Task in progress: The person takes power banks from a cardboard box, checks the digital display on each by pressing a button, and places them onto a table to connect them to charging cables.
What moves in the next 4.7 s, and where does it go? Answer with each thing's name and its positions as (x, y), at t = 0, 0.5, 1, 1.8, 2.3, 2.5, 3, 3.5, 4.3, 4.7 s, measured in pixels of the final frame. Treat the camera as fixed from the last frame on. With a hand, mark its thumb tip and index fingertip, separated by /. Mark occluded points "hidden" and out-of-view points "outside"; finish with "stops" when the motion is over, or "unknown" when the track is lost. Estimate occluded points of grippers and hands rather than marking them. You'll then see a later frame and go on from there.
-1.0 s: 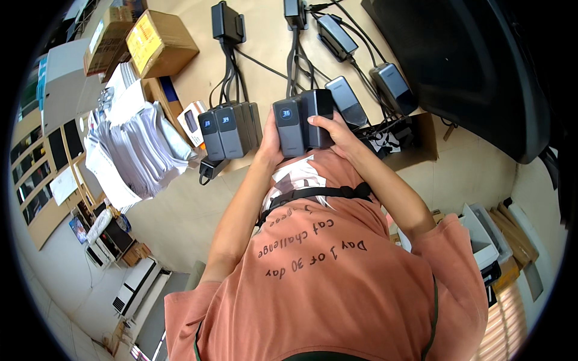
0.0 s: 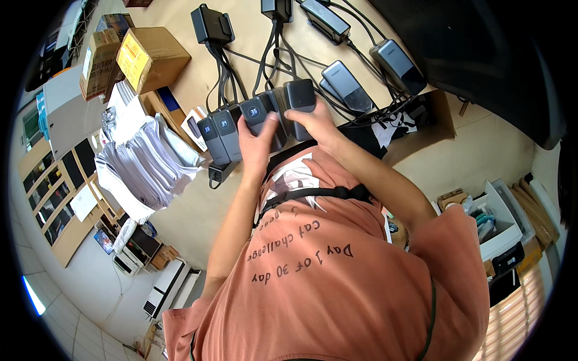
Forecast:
left hand: (272, 114)/(256, 111) (283, 124)/(245, 106) (309, 117)/(297, 100) (312, 97)/(304, 97) (311, 104)/(289, 98) (321, 109)/(292, 102) (324, 92)/(295, 84) (269, 90)/(257, 67) (248, 21)/outside (244, 24)/(270, 1)
right hand: (286, 114)/(290, 101) (292, 117)/(314, 83) (303, 86)/(295, 81) (305, 3)/outside (290, 20)/(284, 23) (286, 30)/(281, 33) (298, 40)/(291, 44) (284, 32)/(280, 36) (280, 26)/(275, 32) (273, 26)/(270, 30)

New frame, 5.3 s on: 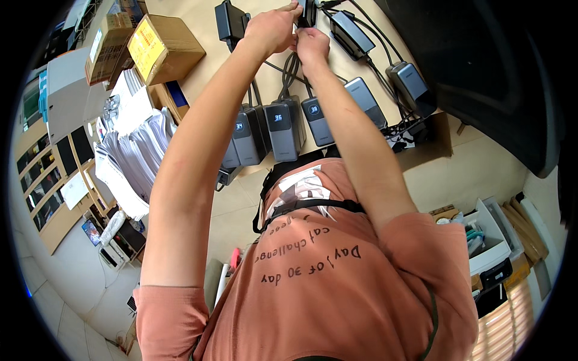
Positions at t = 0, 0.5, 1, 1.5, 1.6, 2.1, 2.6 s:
grey power bank with built-in cable: (227, 175) (227, 175) (227, 177) (270, 187) (296, 176) (330, 159) (326, 136)
left hand: (286, 32)/(300, 8) (197, 169)/(191, 164) (237, 177)/(221, 170) (206, 176)/(227, 152) (230, 179)/(250, 156) (329, 180)/(325, 167) (329, 145)/(334, 145)
right hand: (298, 29)/(295, 31) (322, 130)/(333, 107) (346, 132)/(352, 116) (269, 187)/(265, 158) (300, 163)/(277, 147) (320, 109)/(318, 85) (308, 39)/(314, 41)

